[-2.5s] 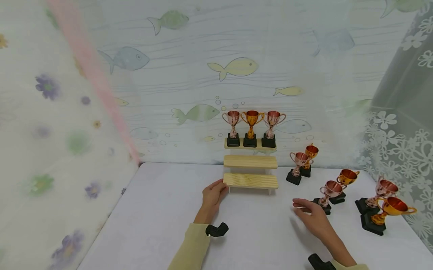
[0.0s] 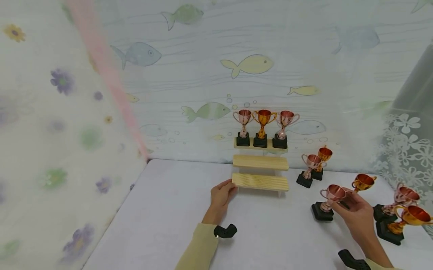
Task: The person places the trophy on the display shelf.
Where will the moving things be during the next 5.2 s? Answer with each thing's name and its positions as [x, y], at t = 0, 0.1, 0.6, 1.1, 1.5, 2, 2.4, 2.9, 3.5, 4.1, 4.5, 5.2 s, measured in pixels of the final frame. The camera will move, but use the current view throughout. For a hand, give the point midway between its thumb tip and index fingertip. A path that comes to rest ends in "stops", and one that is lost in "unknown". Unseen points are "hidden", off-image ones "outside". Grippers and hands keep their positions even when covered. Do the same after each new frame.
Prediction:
rose-pink trophy with black base: [328, 202] [324, 201] [302, 192] [278, 177] [265, 164] [253, 152] [248, 149] [243, 147] stops
right hand: [330, 193] [325, 192] [302, 183] [278, 166] [266, 154] [254, 144] [247, 142] [242, 140] [240, 141] [240, 141] [246, 145] [287, 166]

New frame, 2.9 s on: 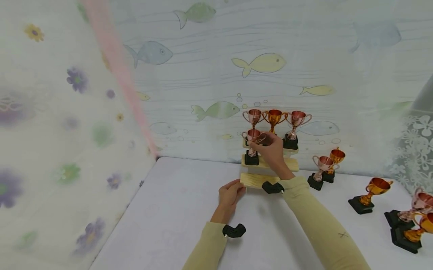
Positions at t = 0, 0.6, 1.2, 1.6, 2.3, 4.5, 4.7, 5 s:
right hand: [251, 140] [250, 141] [249, 141] [256, 145] [298, 167] unknown

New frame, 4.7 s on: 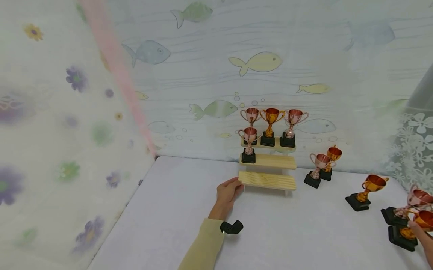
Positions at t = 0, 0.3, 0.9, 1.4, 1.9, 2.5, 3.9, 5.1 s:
gold trophy with black base: [413, 230] [411, 232] [395, 228] [365, 215] [334, 199] [308, 183] [276, 150] [270, 148]
right hand: [431, 217] [427, 217] [405, 211] [368, 201] [334, 186] [308, 172] [275, 140] [267, 142]

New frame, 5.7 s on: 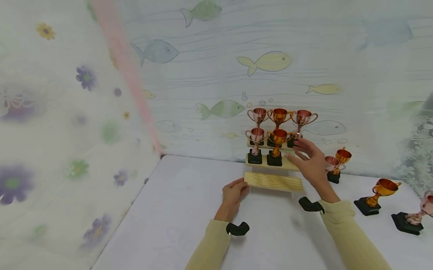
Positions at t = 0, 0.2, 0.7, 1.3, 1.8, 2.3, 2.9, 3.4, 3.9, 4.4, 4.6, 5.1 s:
rose-pink trophy with black base: [327, 169] [327, 169] [327, 169] [325, 173] [325, 173] [324, 173] [324, 175] [326, 176] [324, 174] [315, 166] [316, 162] [305, 156]
right hand: [290, 145] [302, 146] [330, 150] [333, 158] [330, 162] [329, 163] [326, 163] [327, 165] [325, 162] [318, 155] [318, 150] [306, 145]

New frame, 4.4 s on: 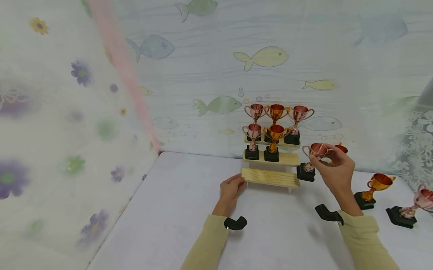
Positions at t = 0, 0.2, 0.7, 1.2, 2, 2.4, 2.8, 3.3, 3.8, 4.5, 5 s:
rose-pink trophy with black base: [311, 162] [312, 157] [302, 151] [297, 148] [296, 146] stops
right hand: [315, 151] [314, 146] [303, 141] [298, 138] [295, 136] [295, 135] [295, 136] [314, 156] [366, 175] [384, 175] [376, 177]

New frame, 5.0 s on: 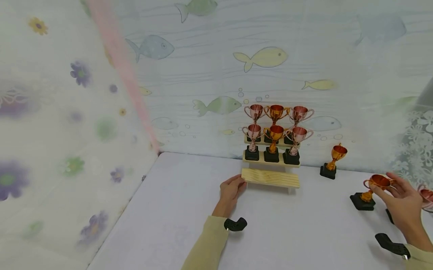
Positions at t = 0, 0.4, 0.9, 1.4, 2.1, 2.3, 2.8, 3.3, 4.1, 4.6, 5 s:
gold trophy with black base: [370, 193] [370, 194] [362, 192] [337, 188] [295, 181] [285, 176] [270, 168] [260, 164] [253, 163] stops
right hand: [376, 177] [371, 183] [364, 179] [339, 178] [297, 170] [287, 165] [270, 157] [258, 152] [250, 151] stops

